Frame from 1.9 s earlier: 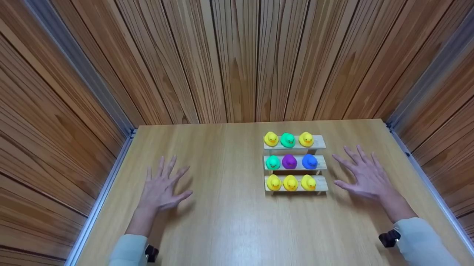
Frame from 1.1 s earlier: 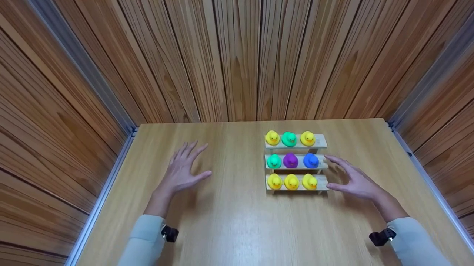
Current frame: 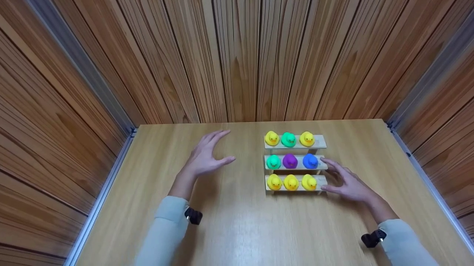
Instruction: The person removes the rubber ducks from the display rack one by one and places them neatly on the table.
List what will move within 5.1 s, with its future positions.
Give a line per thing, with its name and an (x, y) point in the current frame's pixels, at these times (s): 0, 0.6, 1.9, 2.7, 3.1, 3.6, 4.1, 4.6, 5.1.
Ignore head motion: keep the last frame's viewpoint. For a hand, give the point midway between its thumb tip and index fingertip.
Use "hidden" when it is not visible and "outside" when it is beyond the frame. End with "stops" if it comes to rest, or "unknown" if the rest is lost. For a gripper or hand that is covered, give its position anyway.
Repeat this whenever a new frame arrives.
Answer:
yellow rubber duck: (272, 138) (272, 138) (272, 138) (271, 139) (270, 139) (270, 138) (261, 138) (244, 138) (237, 144)
left hand: (236, 144) (257, 136) (279, 138) (279, 140) (278, 140) (277, 138) (268, 137) (251, 138) (246, 143)

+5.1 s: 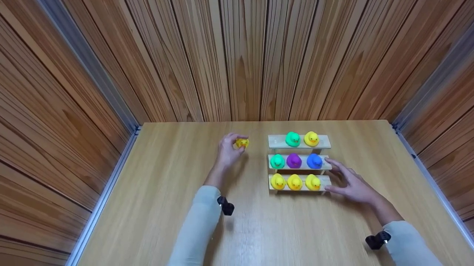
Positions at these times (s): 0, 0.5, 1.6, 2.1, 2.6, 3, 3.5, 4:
yellow rubber duck: (241, 143) (239, 151) (240, 161) stops
left hand: (250, 142) (246, 150) (246, 161) (246, 162) (250, 157) (258, 149) (276, 141) (293, 136)

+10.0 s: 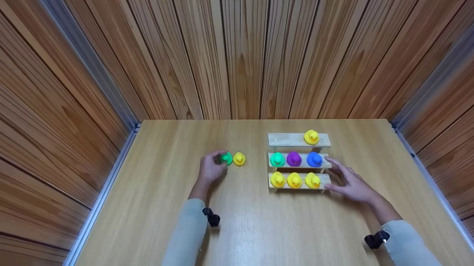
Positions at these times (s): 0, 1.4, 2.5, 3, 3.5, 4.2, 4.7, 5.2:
left hand: (231, 158) (267, 142) (312, 136) (321, 137) (327, 139) (321, 139) (316, 139) (315, 139)

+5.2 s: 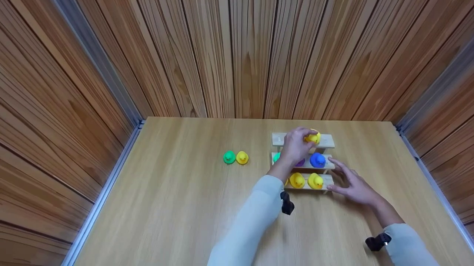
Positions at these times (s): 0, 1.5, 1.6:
yellow rubber duck: (313, 137) (267, 130) (263, 129)
left hand: (319, 139) (274, 128) (270, 127)

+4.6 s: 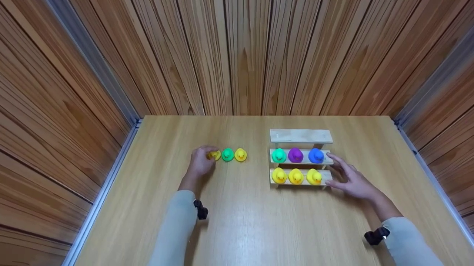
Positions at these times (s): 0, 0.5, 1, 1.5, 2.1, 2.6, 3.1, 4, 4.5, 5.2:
green rubber duck: (278, 155) (278, 155) (278, 155) (278, 155) (278, 155) (278, 155) (278, 155) (279, 156) (278, 156) (262, 157)
left hand: (220, 155) (221, 152) (225, 155) (237, 157) (258, 156) (272, 155) (281, 155) (284, 157) (284, 157) (268, 158)

